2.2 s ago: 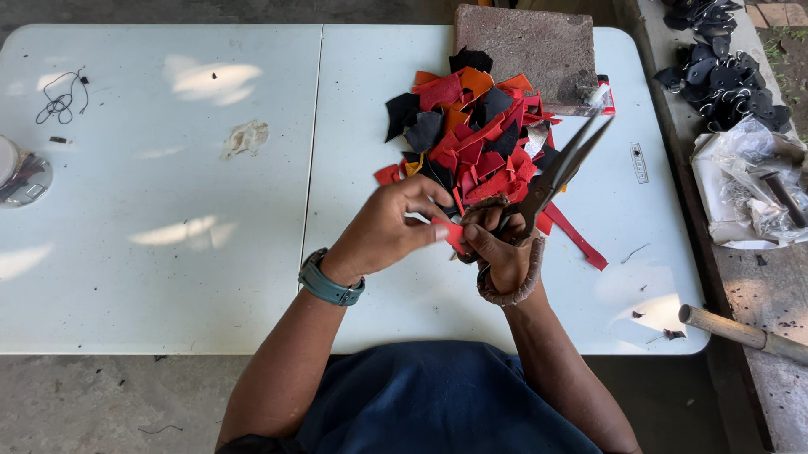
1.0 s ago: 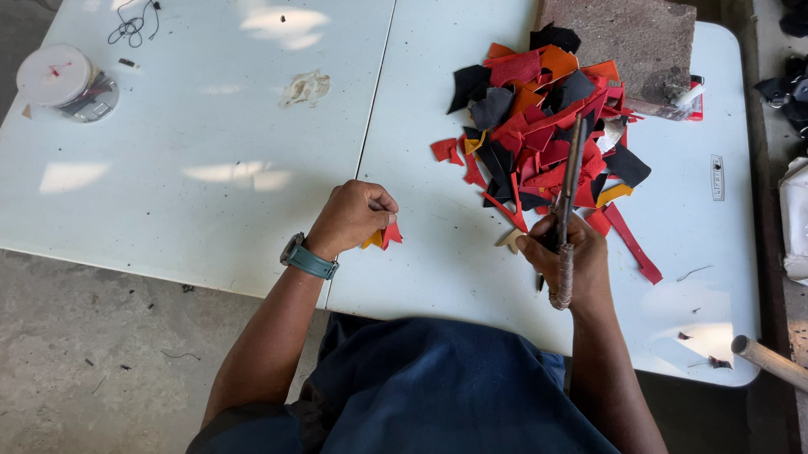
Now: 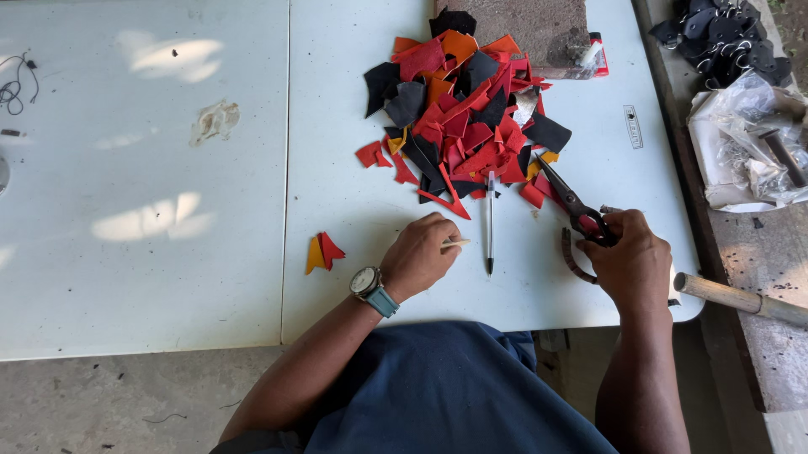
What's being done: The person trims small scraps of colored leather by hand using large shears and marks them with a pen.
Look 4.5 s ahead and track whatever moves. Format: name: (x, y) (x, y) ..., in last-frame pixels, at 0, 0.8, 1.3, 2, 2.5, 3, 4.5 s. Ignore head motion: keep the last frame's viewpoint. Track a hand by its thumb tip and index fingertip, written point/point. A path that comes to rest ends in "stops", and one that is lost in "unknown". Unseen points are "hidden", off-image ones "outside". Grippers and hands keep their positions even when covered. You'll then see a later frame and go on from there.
clear ballpoint pen: (490, 222) (525, 226) (550, 201) (545, 206) (547, 208) (544, 206) (513, 197)
small tan template: (456, 243) (497, 242) (527, 207) (532, 208) (532, 204) (521, 211) (473, 216)
curved black leather scrap: (468, 188) (468, 188) (468, 188) (468, 188) (468, 188) (468, 188) (388, 143)
thin V-shaped red leather scrap: (452, 202) (452, 202) (415, 171) (339, 167) stops
left hand: (458, 247)/(451, 242) (487, 241)/(484, 231) (440, 218)/(435, 213) (451, 153)/(430, 129) (441, 143)/(420, 126) (406, 143)/(407, 131) (428, 168)/(419, 152)
right hand: (580, 242)/(609, 220) (512, 254)/(513, 236) (539, 205)/(531, 197) (541, 209)/(529, 196) (537, 205)/(530, 199) (529, 207)/(524, 198) (480, 217)/(490, 211)

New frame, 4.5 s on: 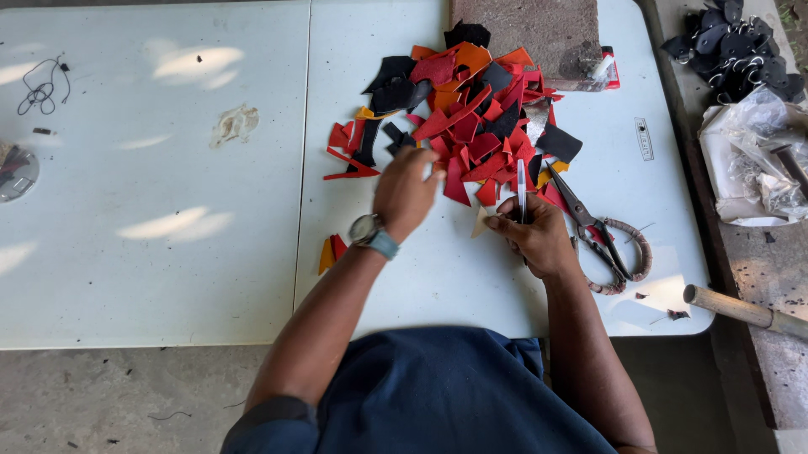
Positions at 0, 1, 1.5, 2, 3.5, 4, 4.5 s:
clear ballpoint pen: (523, 202) (501, 188) (472, 201) (472, 228) (458, 284) (458, 281) (452, 289)
small tan template: (482, 221) (465, 222) (445, 235) (454, 242) stops
long crimson leather scrap: (454, 183) (446, 233) (452, 249) (451, 245) (454, 230) stops
curved black leather scrap: (401, 146) (399, 163) stops
left hand: (439, 173)/(430, 156) (434, 226)/(428, 217) (449, 245)/(444, 221) (447, 250)/(447, 234) (454, 250)/(453, 236) stops
right hand: (489, 221)/(500, 216) (472, 220)/(487, 206) (457, 243)/(479, 218) (457, 268)/(473, 232) (467, 293)/(456, 265) (465, 292)/(453, 260) (459, 295)/(449, 266)

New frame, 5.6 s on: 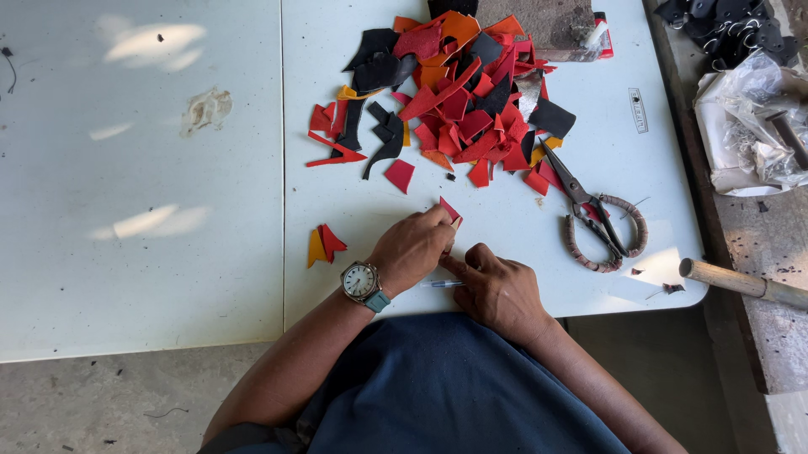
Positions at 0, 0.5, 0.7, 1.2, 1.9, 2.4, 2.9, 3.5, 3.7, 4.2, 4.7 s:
clear ballpoint pen: (449, 284) (459, 308) (561, 267) (475, 186) (444, 216) (448, 204) (443, 204) (463, 190) stops
long crimson leather scrap: (449, 212) (446, 212) (446, 216) (445, 222) (445, 239) (446, 239) (443, 240) (447, 223) stops
left hand: (444, 238)/(443, 244) (450, 254)/(442, 254) (463, 254)/(458, 238) (477, 268)/(473, 252) (479, 263)/(493, 242) (456, 261)/(479, 253) (477, 273)/(488, 253) (479, 270)/(474, 254) (474, 270)/(473, 249) (472, 268)/(472, 247) (470, 263)/(472, 244)
right hand: (459, 290)/(443, 255) (476, 301)/(456, 271) (549, 259)/(536, 235) (456, 218)/(458, 208) (442, 247)/(451, 237) (452, 244)/(447, 230) (451, 239)/(454, 225) (456, 216)/(454, 207) (457, 217)/(455, 210) (457, 217)/(461, 212) (459, 218)/(467, 213)

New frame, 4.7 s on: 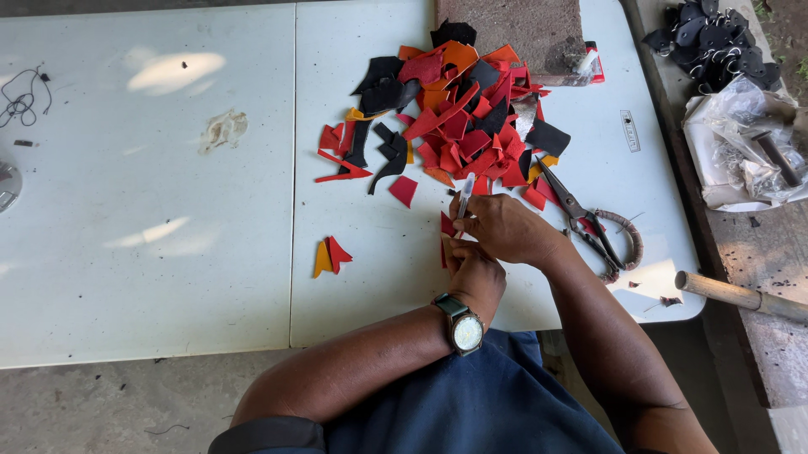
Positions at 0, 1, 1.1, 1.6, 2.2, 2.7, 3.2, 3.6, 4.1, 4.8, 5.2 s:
clear ballpoint pen: (463, 202) (520, 203) (518, 206) (496, 215) (510, 241) (491, 279) (487, 267) (493, 265) (489, 257) (491, 244) (496, 252)
left hand: (469, 271)/(471, 253) (458, 260)/(455, 258) (452, 248)/(457, 243) (447, 245)/(449, 220) (445, 243)/(450, 218) (447, 241)/(449, 219) (447, 245)/(449, 221) (446, 246)/(448, 221) (443, 244)/(447, 222) (442, 244)/(446, 222) (445, 250)/(440, 233)
right hand: (457, 226)/(465, 222) (494, 218)/(495, 213) (493, 222)/(494, 213) (478, 232)/(477, 221) (486, 252)/(481, 245) (471, 279)/(467, 266) (467, 271)/(466, 258) (474, 267)/(471, 257) (473, 261)/(471, 250) (475, 248)/(474, 240) (485, 263)/(506, 228)

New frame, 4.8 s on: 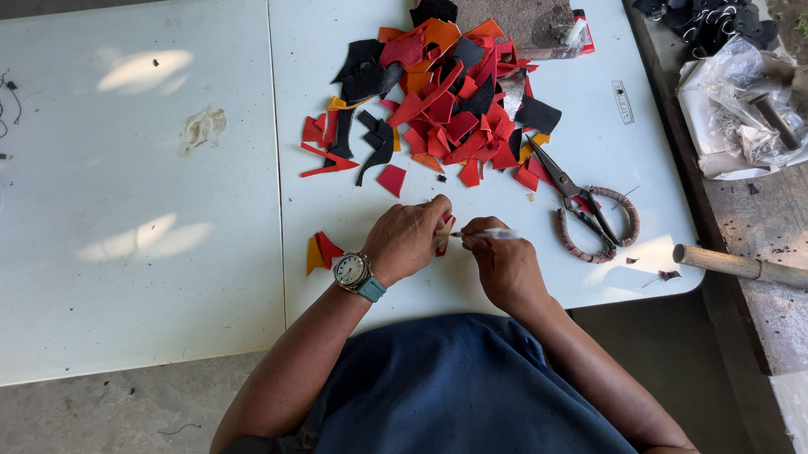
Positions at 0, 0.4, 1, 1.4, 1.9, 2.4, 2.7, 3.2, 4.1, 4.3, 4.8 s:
large shears with wrapped handles: (576, 197) (576, 197) (576, 197) (576, 197) (577, 202) (566, 207) (554, 213) (552, 207) (519, 205) stops
clear ballpoint pen: (484, 235) (492, 242) (498, 235) (486, 219) (518, 263) stops
small tan template: (443, 235) (444, 235) (448, 189) (416, 179) (417, 181) (417, 181) (417, 181) (417, 181) hidden hidden hidden
long crimson leather scrap: (447, 223) (444, 222) (436, 207) (422, 202) (425, 203) (440, 158) (443, 157) (471, 126) (512, 132) (513, 133) (506, 136)
left hand: (439, 236)/(441, 214) (442, 242)/(436, 225) (437, 189)/(432, 182) (409, 174)/(406, 174) (421, 215)/(406, 208) (425, 166)/(425, 145) (433, 142)/(434, 131) (460, 121)/(457, 98) (510, 128)/(497, 114) (509, 131)/(494, 117) (500, 131)/(489, 118)
right hand: (472, 239)/(469, 231) (483, 254)/(504, 216) (486, 249)/(495, 210) (476, 234)/(478, 199) (572, 231)/(580, 200) (570, 241)/(585, 208) (555, 248)/(563, 218) (519, 224)/(521, 231) (481, 218)/(476, 206) (480, 217)/(478, 203) (477, 222)/(492, 227)

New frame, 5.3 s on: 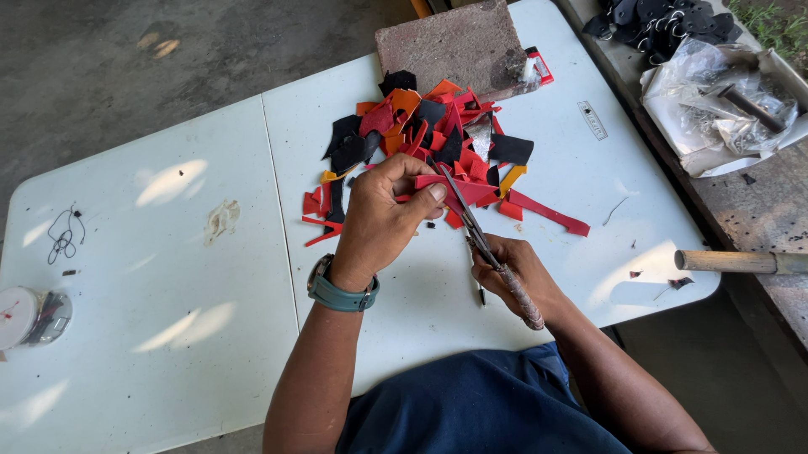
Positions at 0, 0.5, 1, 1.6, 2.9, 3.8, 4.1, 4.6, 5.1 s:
large shears with wrapped handles: (480, 240) (477, 250) (475, 252) (468, 257) (471, 254) (523, 208) (519, 210) (464, 255) (462, 252)
long crimson leather scrap: (453, 190) (457, 211) (454, 215) (454, 221) (457, 221) (439, 224) (443, 210) (432, 190) (426, 177)
left hand: (440, 189)/(436, 182) (450, 208)/(447, 204) (449, 213)/(445, 202) (440, 218)/(429, 216) (442, 210)/(446, 210) (432, 214)/(412, 204) (444, 231)/(437, 213) (430, 203)/(422, 181) (428, 196)/(424, 171)
right hand: (476, 273)/(489, 271) (476, 288)/(466, 267) (470, 286)/(468, 274) (455, 289)/(461, 286) (456, 282)/(468, 284) (462, 229)/(482, 223) (462, 221)/(479, 220) (447, 279)/(459, 282) (447, 273)/(453, 274)

